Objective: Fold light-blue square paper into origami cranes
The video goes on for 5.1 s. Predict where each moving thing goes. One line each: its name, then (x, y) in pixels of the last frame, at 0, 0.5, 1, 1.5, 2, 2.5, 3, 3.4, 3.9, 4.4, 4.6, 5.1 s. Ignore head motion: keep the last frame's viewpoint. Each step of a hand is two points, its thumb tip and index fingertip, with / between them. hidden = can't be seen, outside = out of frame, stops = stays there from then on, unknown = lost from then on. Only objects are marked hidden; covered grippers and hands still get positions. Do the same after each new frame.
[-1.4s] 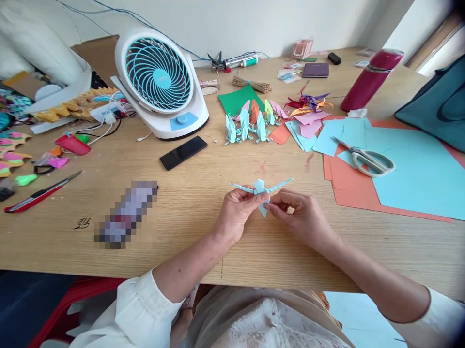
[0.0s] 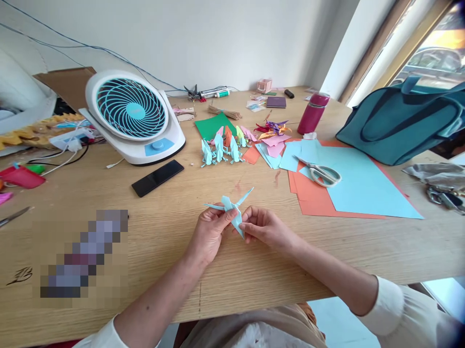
light-blue origami crane: (233, 213) (232, 212) (239, 203) (241, 206) (243, 205) (243, 205) (242, 205) (238, 210) (233, 207) stops
left hand: (241, 211)/(234, 215) (241, 211)/(235, 216) (243, 213)/(241, 214) (244, 214)/(243, 216) (243, 213)/(240, 216) (245, 214)/(242, 215) (244, 215)/(241, 218) (246, 215)/(244, 217) (237, 209)/(231, 221) (238, 210)/(232, 219) (236, 208)/(228, 218) (238, 211)/(234, 217)
right hand: (238, 225)/(243, 224) (234, 232)/(239, 234) (241, 220)/(244, 218) (242, 219)/(246, 221) (242, 217)/(249, 219) (243, 214)/(250, 219) (244, 216)/(248, 220) (242, 220)/(247, 222) (237, 229)/(242, 231) (237, 230)/(244, 236) (237, 230)/(243, 235) (238, 232)/(246, 238)

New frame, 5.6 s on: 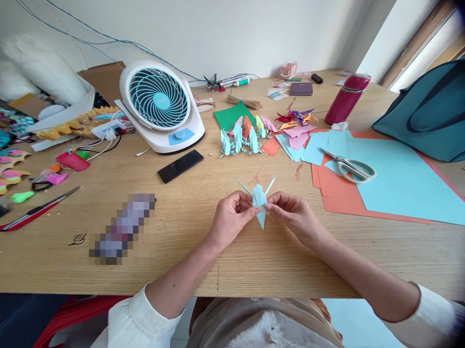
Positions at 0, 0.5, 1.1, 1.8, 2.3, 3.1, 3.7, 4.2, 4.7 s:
light-blue origami crane: (259, 202) (260, 202) (264, 208) (269, 240) (270, 234) (269, 231) (271, 233) (270, 238) (271, 241)
left hand: (267, 211)/(254, 206) (265, 207)/(253, 208) (264, 213)/(255, 210) (264, 247)/(266, 250) (263, 262)/(276, 251) (266, 263)/(277, 249) (277, 265)/(281, 242) (272, 262)/(274, 248) (263, 258)/(266, 235)
right hand: (264, 206)/(266, 209) (264, 205)/(266, 209) (274, 212)/(277, 216) (277, 229)/(271, 224) (288, 230)/(279, 230) (294, 247)/(280, 241) (285, 249)/(272, 239) (284, 251)/(270, 238) (279, 252)/(271, 239)

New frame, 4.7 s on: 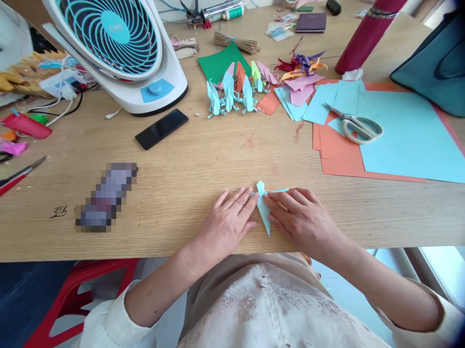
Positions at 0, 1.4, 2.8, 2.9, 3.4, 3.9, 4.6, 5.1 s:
left hand: (254, 220)/(258, 198) (263, 225)/(266, 200) (249, 249)/(267, 213) (248, 251)/(267, 215) (252, 261)/(270, 221) (260, 243)/(266, 211) (264, 208)/(261, 207) (261, 227)/(268, 204)
right hand: (270, 214)/(262, 202) (277, 231)/(262, 199) (284, 241)/(265, 224) (286, 243)/(266, 228) (291, 246)/(267, 239) (303, 219)/(284, 214) (273, 196)/(274, 196) (276, 196)/(274, 198)

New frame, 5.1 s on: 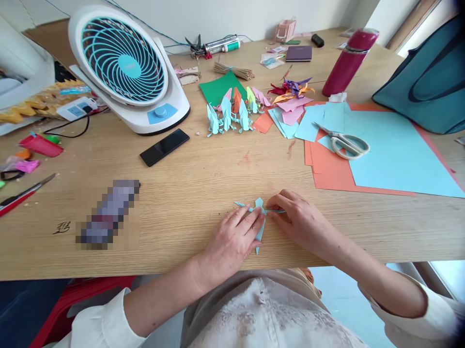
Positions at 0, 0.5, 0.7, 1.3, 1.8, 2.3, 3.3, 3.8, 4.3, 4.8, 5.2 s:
light-blue origami crane: (261, 217) (257, 221) (255, 214) (255, 183) (250, 187) (249, 184) (246, 190) (247, 185) (246, 184) (246, 188) (251, 189)
left hand: (258, 242)/(264, 219) (252, 241)/(257, 221) (250, 217)/(240, 199) (265, 186)/(264, 188) (262, 188)/(263, 190) (258, 186)/(258, 191) (259, 189)/(257, 195) (261, 193)/(254, 199) (259, 190)/(250, 198) (256, 191)/(248, 200) (257, 194)/(250, 202)
right hand: (272, 211)/(270, 214) (262, 213)/(266, 217) (260, 211)/(264, 215) (261, 182)/(263, 186) (255, 182)/(261, 186) (260, 178)/(260, 184) (269, 190)/(259, 194) (266, 194)/(260, 197) (267, 194)/(261, 197) (264, 191)/(265, 194) (258, 187)/(265, 190)

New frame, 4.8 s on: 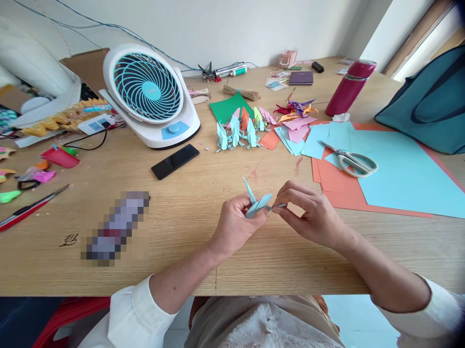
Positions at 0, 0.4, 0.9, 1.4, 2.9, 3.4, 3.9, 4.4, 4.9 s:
left hand: (268, 209)/(260, 217) (269, 212)/(262, 219) (267, 207)/(263, 214) (275, 202)/(264, 211) (271, 202)/(266, 205) (270, 203)/(270, 204) (268, 201)/(266, 205) (271, 204)/(268, 208) (272, 206)/(270, 208)
right hand: (277, 209)/(278, 212) (271, 205)/(277, 208) (269, 198)/(276, 198) (272, 198)/(274, 188) (271, 200)/(272, 202) (274, 198)/(275, 202) (280, 194)/(278, 191) (280, 202)/(266, 203) (279, 202)/(268, 202)

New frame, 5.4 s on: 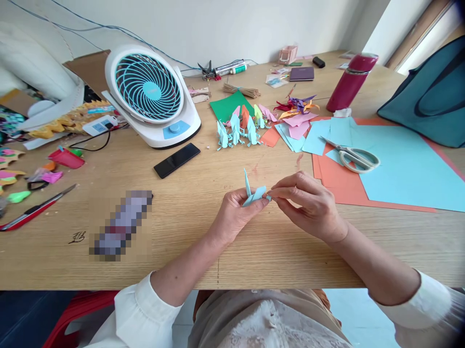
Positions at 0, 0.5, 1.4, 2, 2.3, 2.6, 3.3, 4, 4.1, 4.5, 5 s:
left hand: (272, 201)/(270, 202) (269, 197)/(265, 201) (268, 197)/(264, 197) (264, 193)/(259, 200) (266, 196)/(263, 199) (264, 192)/(260, 199) (270, 196)/(262, 201) (270, 198)/(261, 207) (270, 198)/(263, 207) (270, 198)/(262, 205) (266, 195)/(259, 201)
right hand: (279, 198)/(268, 197) (272, 200)/(265, 195) (272, 194)/(270, 197) (267, 196)/(268, 201) (266, 198)/(269, 205) (270, 196)/(267, 201) (276, 203)/(268, 205) (270, 200)/(274, 187) (270, 201)/(274, 187) (271, 196)/(278, 188) (267, 195)/(273, 185)

